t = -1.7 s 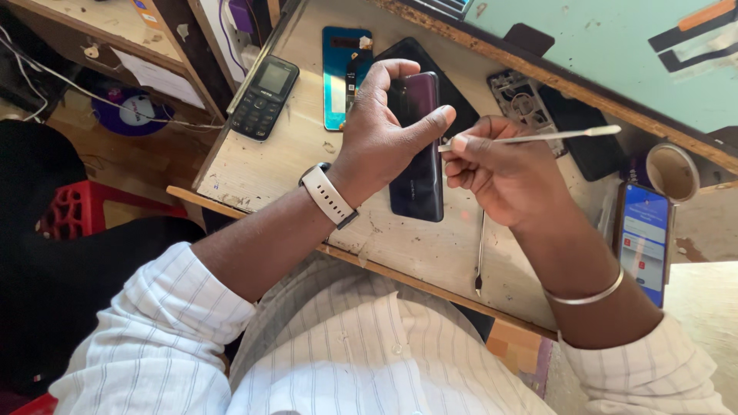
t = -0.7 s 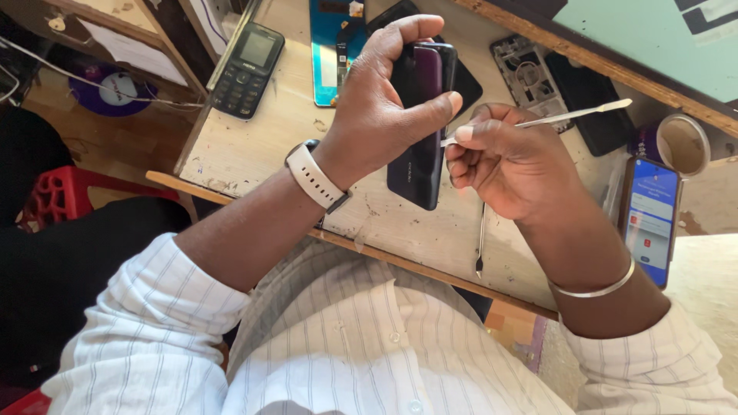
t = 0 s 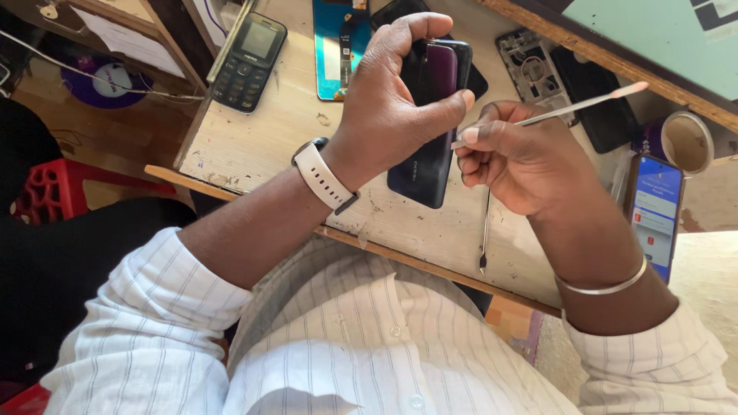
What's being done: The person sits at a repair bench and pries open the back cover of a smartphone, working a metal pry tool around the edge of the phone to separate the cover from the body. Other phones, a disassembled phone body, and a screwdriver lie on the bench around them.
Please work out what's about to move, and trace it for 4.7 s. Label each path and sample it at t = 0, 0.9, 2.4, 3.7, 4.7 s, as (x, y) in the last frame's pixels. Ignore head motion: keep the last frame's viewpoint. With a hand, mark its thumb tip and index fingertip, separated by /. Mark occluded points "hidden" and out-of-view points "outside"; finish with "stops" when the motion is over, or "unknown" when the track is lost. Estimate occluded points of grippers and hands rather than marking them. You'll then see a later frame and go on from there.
purple-black Oppo smartphone: (429, 124) (422, 114) (462, 120) (405, 88) (436, 116)
long metal pry tool: (548, 115) (562, 132) (574, 176) (537, 180) (546, 178)
left hand: (464, 98)/(445, 23) (454, 88)/(430, 26) (488, 165)/(467, 16) (439, 67)/(407, 25) (460, 130)/(440, 7)
right hand: (476, 130)/(486, 133) (458, 150)/(467, 156) (503, 121)/(499, 111) (461, 156)/(468, 146) (460, 165)/(472, 150)

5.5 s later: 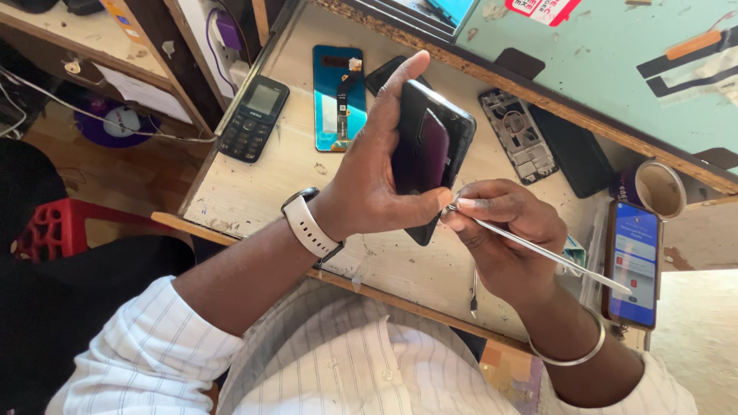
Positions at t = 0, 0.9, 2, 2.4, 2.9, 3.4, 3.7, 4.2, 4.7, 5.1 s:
purple-black Oppo smartphone: (428, 161) (433, 156) (440, 169) (440, 168) (446, 175) (444, 174) (445, 175) (442, 175) (442, 175) (442, 183)
long metal pry tool: (536, 248) (580, 222) (546, 202) (576, 217) (593, 222) (568, 225) (556, 237) (547, 208) (522, 194) (535, 249)
left hand: (448, 199)/(414, 66) (454, 188)/(418, 66) (460, 204)/(434, 83) (453, 201)/(429, 83) (457, 212)/(435, 87) (457, 208)/(430, 87) (461, 207)/(428, 85) (460, 205)/(434, 91) (454, 204)/(437, 92) (456, 206)/(443, 102)
right hand: (451, 226)/(461, 210) (509, 187)/(532, 187) (491, 195)/(494, 183) (506, 189)/(517, 182) (508, 201)/(536, 193) (516, 194)/(530, 199) (507, 198)/(524, 202) (537, 189)/(532, 198) (533, 182)/(521, 191) (481, 207)/(507, 206)

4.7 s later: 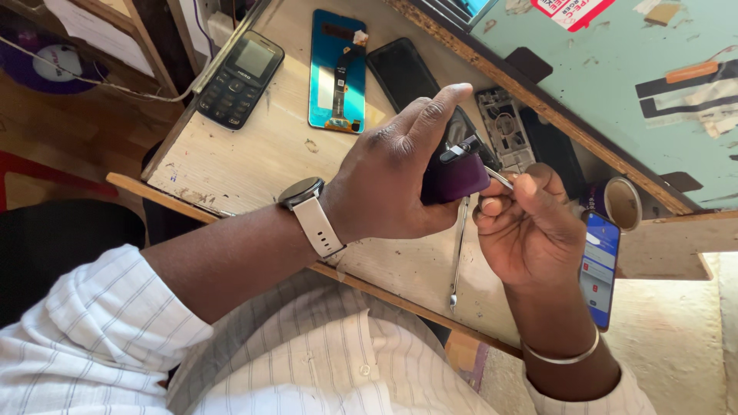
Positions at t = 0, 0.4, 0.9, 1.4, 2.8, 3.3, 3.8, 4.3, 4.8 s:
purple-black Oppo smartphone: (451, 165) (448, 173) (439, 173) (423, 187) (403, 241) (423, 210) stops
long metal pry tool: (521, 194) (535, 248) (528, 233) (541, 232) (582, 191) (609, 236) (613, 236) (590, 263) (607, 220)
left hand: (456, 196)/(462, 77) (457, 198)/(463, 89) (458, 198)/(463, 96) (446, 211)/(459, 124) (430, 276)/(488, 173) (421, 253)/(461, 178) (403, 238)/(438, 201) (405, 232)/(443, 187) (405, 237)/(436, 196)
right hand: (532, 183)/(521, 191) (485, 202)/(511, 203) (477, 193)/(503, 191) (487, 195)/(511, 193) (505, 205)/(508, 193) (495, 195)/(505, 191) (507, 228)/(518, 205) (495, 222)/(515, 207) (492, 211)/(511, 201)

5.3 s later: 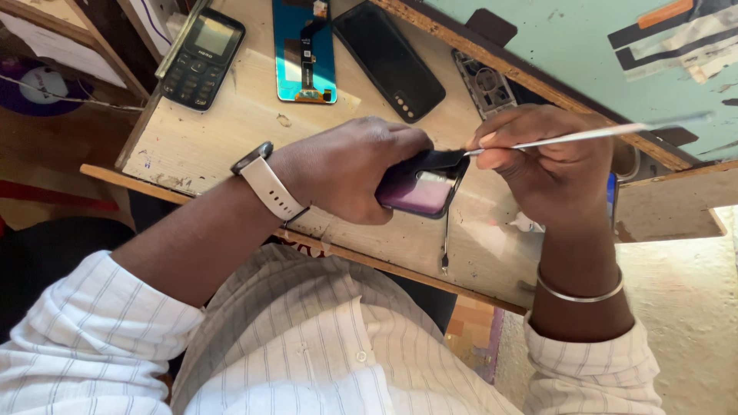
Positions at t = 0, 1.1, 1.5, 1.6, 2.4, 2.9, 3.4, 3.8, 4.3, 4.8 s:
purple-black Oppo smartphone: (405, 182) (401, 185) (404, 173) (408, 163) (423, 152) (421, 164) (416, 163) (405, 171) (376, 172) (376, 167)
long metal pry tool: (586, 135) (557, 125) (575, 106) (576, 112) (558, 146) (543, 151) (536, 150) (532, 169) (534, 164) (516, 143)
left hand: (386, 208)/(417, 165) (385, 211)/(418, 169) (406, 213)/(424, 149) (422, 217)/(427, 129) (431, 175)/(426, 127) (424, 178)/(422, 148) (416, 186)/(419, 149) (406, 182)/(395, 153) (370, 187)/(354, 158) (372, 184)/(356, 152)
right hand: (476, 161)/(489, 146) (462, 156)/(473, 143) (469, 144)/(480, 128) (472, 138)/(487, 122) (484, 159)/(500, 141) (474, 168)/(490, 158) (490, 158)/(503, 149) (460, 183)/(468, 171) (455, 189)/(475, 176) (460, 170)/(475, 158)

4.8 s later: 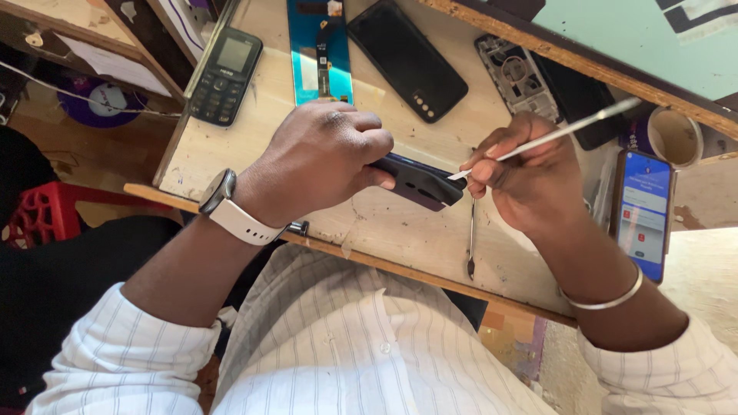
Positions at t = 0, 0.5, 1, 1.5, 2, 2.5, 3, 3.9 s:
purple-black Oppo smartphone: (392, 173) (392, 177) (392, 176) (380, 181) (368, 179) (363, 149) (355, 100) (347, 113)
long metal pry tool: (543, 139) (528, 131) (547, 136) (530, 140) (487, 166) hidden hidden (416, 162)
left hand: (388, 190)/(370, 159) (386, 196)/(372, 160) (383, 202)/(372, 156) (383, 207)/(355, 154) (374, 198)/(347, 150) (363, 75)/(356, 65) (342, 84)/(369, 72) (242, 56)/(373, 56)
right hand: (482, 171)/(498, 158) (479, 168)/(492, 156) (470, 172)/(488, 162) (502, 153)/(517, 131) (456, 206)/(499, 126) (431, 182)/(434, 174) (423, 171)/(415, 165) (424, 172)/(424, 176)

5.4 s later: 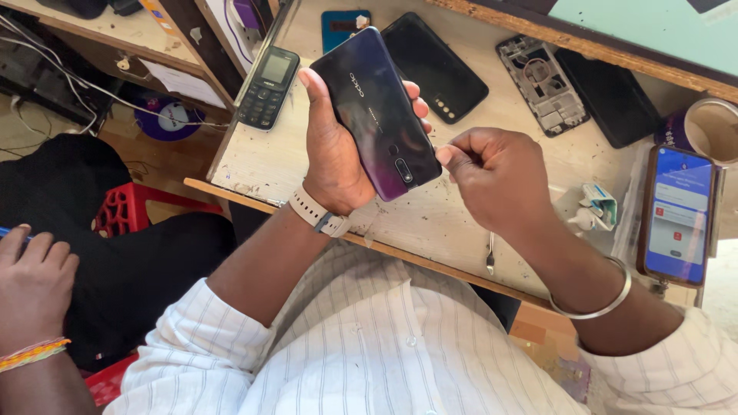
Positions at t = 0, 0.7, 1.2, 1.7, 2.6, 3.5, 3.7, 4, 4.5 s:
purple-black Oppo smartphone: (375, 114) (372, 113) (371, 113) (427, 142) (380, 105) (390, 112) (399, 103) (408, 93) (412, 92)
long metal pry tool: hidden hidden hidden (479, 101) (443, 147) (437, 136) (436, 133) (439, 134) (438, 140)
left hand: (294, 72)/(402, 87) (287, 72)/(401, 89) (284, 74)/(398, 90) (377, 91)/(434, 107) (302, 56)/(414, 72) (377, 75)/(373, 66) (421, 111)/(364, 49) (437, 163)/(361, 47) (442, 158)/(367, 46)
right hand: (440, 154)/(444, 163) (438, 151)/(442, 156) (440, 148)/(440, 153) (485, 109)/(475, 120) (452, 153)/(457, 159) (441, 146)/(448, 152) (443, 139)/(450, 147) (447, 141)/(452, 144) (446, 147)/(449, 155)

